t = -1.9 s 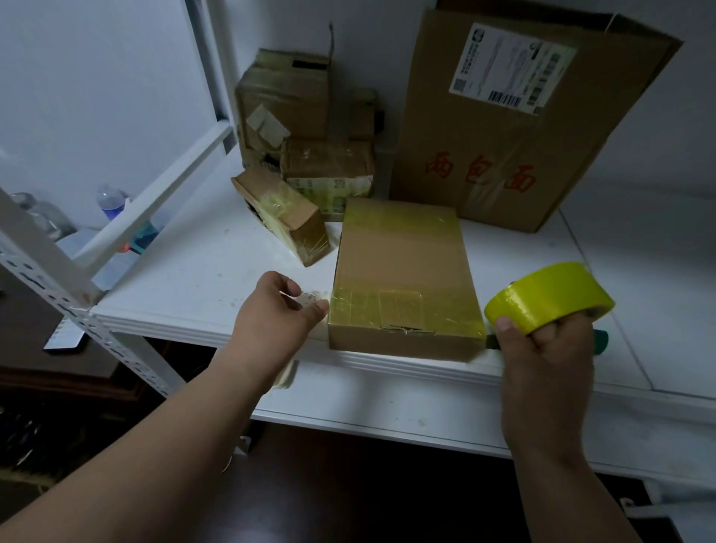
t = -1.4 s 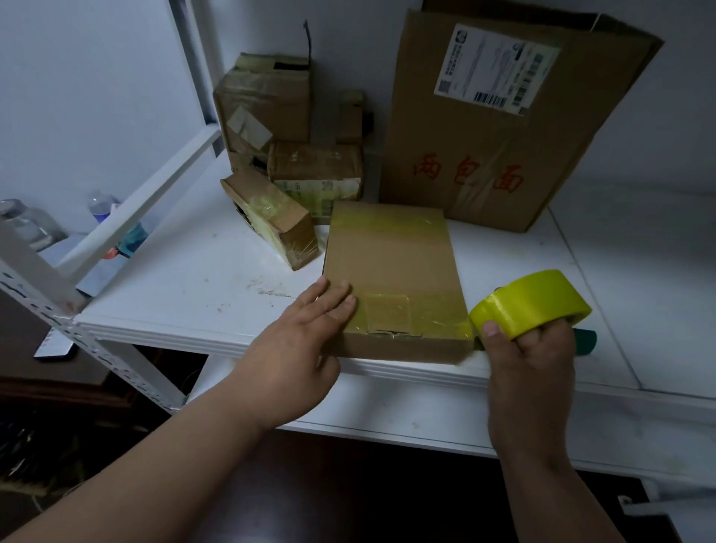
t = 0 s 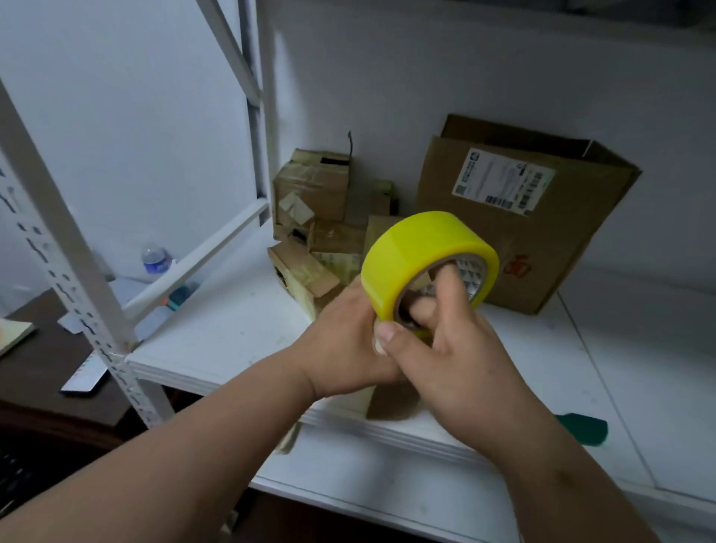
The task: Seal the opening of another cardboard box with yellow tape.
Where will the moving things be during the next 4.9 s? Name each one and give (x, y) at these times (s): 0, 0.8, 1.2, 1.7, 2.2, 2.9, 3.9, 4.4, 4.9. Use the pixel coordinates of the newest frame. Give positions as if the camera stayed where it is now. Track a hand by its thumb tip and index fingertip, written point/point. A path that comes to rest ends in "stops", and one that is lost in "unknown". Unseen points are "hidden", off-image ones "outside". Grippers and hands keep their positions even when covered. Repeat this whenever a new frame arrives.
yellow tape roll: (430, 272) (507, 297) (476, 351) (432, 320) (372, 351) (531, 408) (531, 437) (570, 313) (419, 276)
flat cardboard box with 010 label: (383, 313) (393, 311) (399, 311) (404, 343) (402, 348) (395, 356) (403, 357) (429, 332) (390, 349)
left hand: (409, 351)/(407, 281) (409, 353)/(395, 275) (418, 317)/(404, 279) (350, 335)/(362, 314) (342, 364)/(364, 348) (331, 366)/(350, 341) (391, 435)/(399, 365) (396, 387)/(394, 333) (408, 361)/(394, 285)
right hand: (369, 321)/(397, 255) (529, 292)/(507, 237) (488, 348)/(481, 312) (437, 301)/(437, 274) (376, 362)/(382, 318) (513, 424)/(500, 354) (509, 457)/(493, 379) (635, 334)/(592, 279) (429, 286)/(438, 235)

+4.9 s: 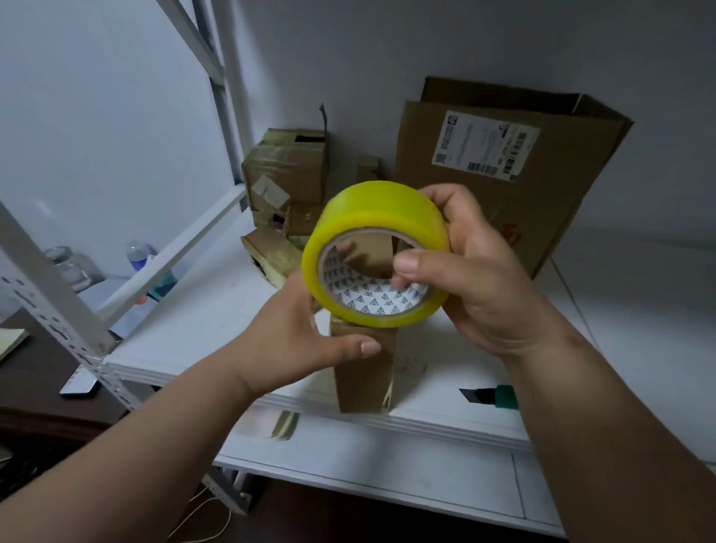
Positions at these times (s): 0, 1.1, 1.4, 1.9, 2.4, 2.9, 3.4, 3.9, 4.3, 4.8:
yellow tape roll: (375, 255) (434, 331) (346, 329) (331, 352) (365, 358) (507, 394) (499, 396) (502, 391) stops
flat cardboard box with 010 label: (365, 334) (345, 301) (300, 311) (360, 333) (360, 334) (367, 337) stops
small box with yellow and blue label: (272, 255) (272, 255) (237, 264) (245, 300) stops
left hand: (382, 346)/(364, 266) (338, 359)/(331, 269) (273, 343)/(270, 297) (302, 369)/(307, 320) (307, 372)/(326, 338) (303, 372)/(322, 337) (350, 409)/(350, 355) (359, 394)/(370, 353) (339, 391)/(339, 343) (354, 398)/(351, 356)
right hand: (391, 265)/(401, 208) (444, 310)/(428, 271) (358, 316)/(352, 256) (335, 343)/(345, 310) (379, 356)/(382, 326) (476, 346)/(480, 351) (457, 353)/(464, 357) (441, 387)/(419, 340) (415, 428)/(416, 379) (408, 428)/(416, 374)

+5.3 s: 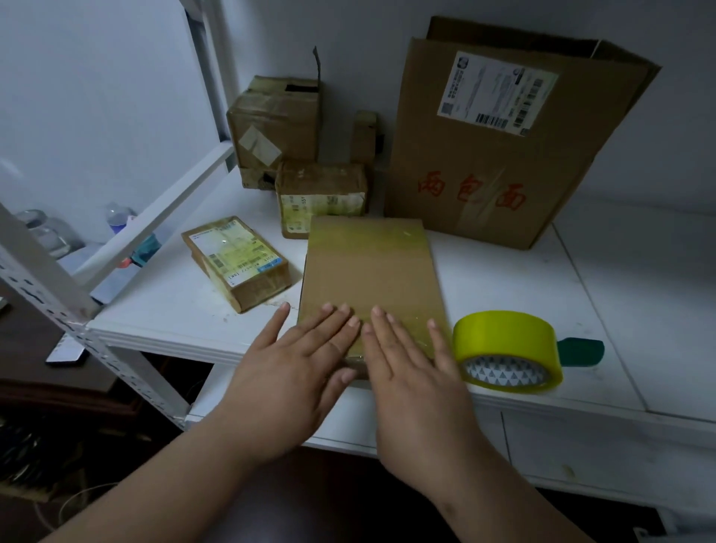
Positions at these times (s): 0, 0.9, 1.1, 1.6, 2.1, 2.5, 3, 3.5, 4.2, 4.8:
yellow tape roll: (507, 352) (507, 352) (507, 352) (507, 352) (507, 352) (507, 352) (518, 306) (345, 190) (422, 213) (399, 280)
flat cardboard box with 010 label: (373, 293) (373, 293) (373, 293) (373, 293) (373, 293) (373, 297) (379, 285) (338, 278) (325, 253) (319, 259)
left hand: (349, 366)/(353, 326) (346, 352)/(344, 304) (336, 353)/(341, 306) (316, 353)/(335, 310) (358, 358)/(359, 315) (365, 364)/(364, 305) (368, 358)/(364, 297) (364, 321)/(313, 224) (333, 298)/(311, 212) (306, 306)/(286, 223)
right hand: (386, 396)/(378, 335) (375, 356)/(373, 325) (381, 357)/(373, 325) (367, 353)/(365, 326) (369, 358)/(361, 332) (502, 343)/(509, 277) (517, 309)/(531, 274) (367, 204)/(377, 151) (431, 228)/(443, 128) (409, 286)/(406, 195)

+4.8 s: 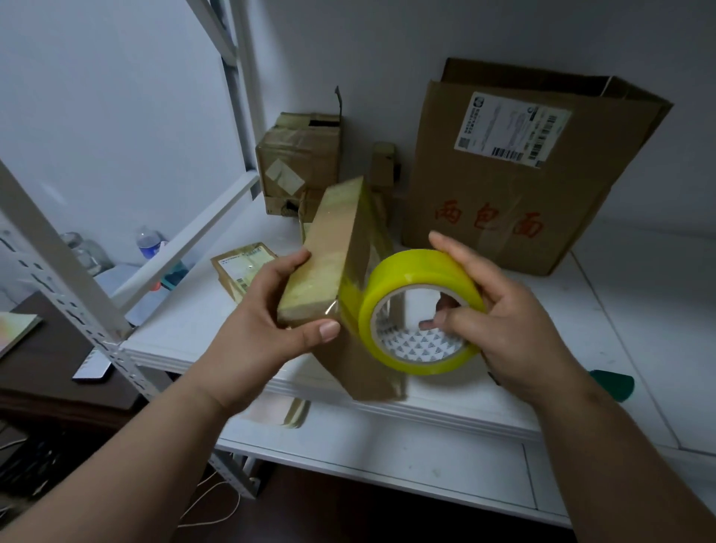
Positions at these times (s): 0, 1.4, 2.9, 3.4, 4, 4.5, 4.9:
yellow tape roll: (422, 311) (451, 352) (542, 409) (540, 419) (545, 439) (464, 447) (389, 420)
flat cardboard box with 010 label: (345, 289) (384, 330) (405, 327) (405, 327) (420, 343) (427, 320) (440, 305)
left hand: (332, 334)/(312, 253) (351, 387)/(335, 321) (341, 390)/(356, 323) (379, 401)/(371, 344) (358, 357)/(340, 304) (364, 298)/(363, 290) (374, 305)/(366, 267)
right hand: (431, 316)/(428, 231) (433, 349)/(430, 300) (493, 389)/(480, 333) (512, 400)/(493, 362) (529, 408)/(482, 381) (458, 414)/(445, 377) (383, 400)/(389, 364)

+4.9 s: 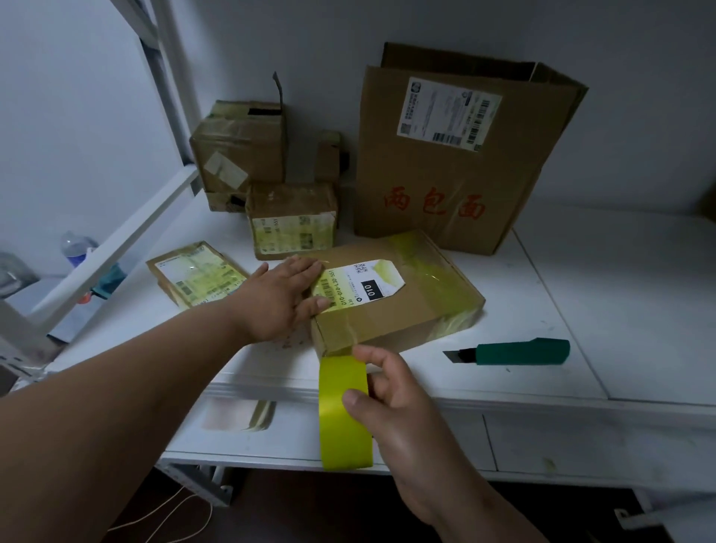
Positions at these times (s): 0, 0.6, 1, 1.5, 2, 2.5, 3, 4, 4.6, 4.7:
yellow tape roll: (346, 411) (336, 398) (334, 372) (339, 373) (338, 372) (337, 379) (337, 381) (336, 380) (332, 384) (331, 385)
green utility knife: (511, 353) (511, 353) (511, 353) (511, 353) (511, 353) (511, 353) (495, 336) (371, 311) (391, 323) (403, 329)
left hand: (328, 297)/(318, 259) (327, 280)/(326, 245) (333, 292)/(341, 271) (329, 291)/(339, 265) (296, 287)/(304, 292) (334, 357)/(323, 330) (341, 364)/(338, 341) (337, 363)/(333, 336) (332, 370)/(331, 338) (330, 373)/(331, 339)
right hand: (341, 392)/(344, 355) (330, 399)/(337, 349) (325, 360)/(338, 324) (341, 368)/(348, 338) (337, 364)/(340, 333) (419, 340)/(415, 302) (505, 348)/(489, 327) (390, 294)/(368, 307) (417, 313)/(398, 321) (424, 317)/(402, 324)

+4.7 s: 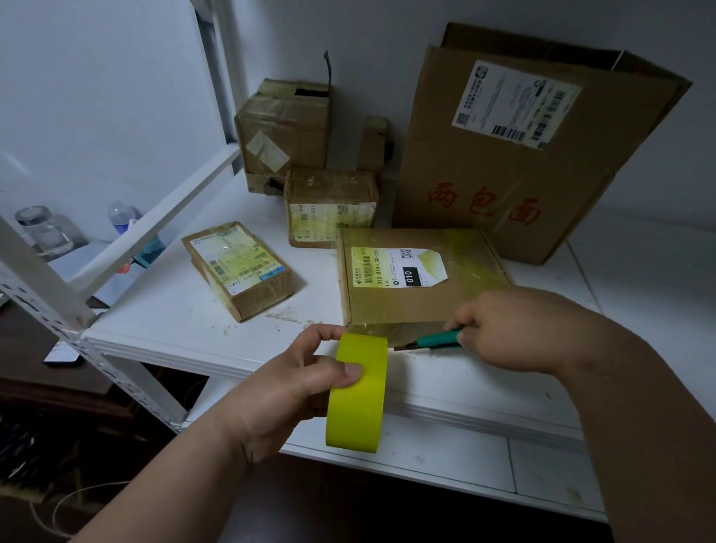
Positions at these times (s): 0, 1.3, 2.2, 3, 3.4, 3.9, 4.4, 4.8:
yellow tape roll: (357, 392) (294, 431) (320, 382) (321, 371) (276, 396) (219, 391) (227, 373) (249, 372)
green utility knife: (439, 339) (522, 373) stops
left hand: (358, 381)/(360, 340) (290, 397)/(317, 378) (283, 420)/(307, 323) (283, 381)/(302, 329) (254, 342)/(254, 349) (188, 305)/(175, 274) (198, 321)/(201, 314) (229, 311)/(208, 296)
right hand: (463, 329)/(438, 333) (357, 335)/(359, 298) (365, 393)/(336, 319) (362, 337)/(332, 296) (319, 355)/(290, 318) (268, 345)/(241, 316) (259, 332)/(238, 302) (279, 328)/(260, 298)

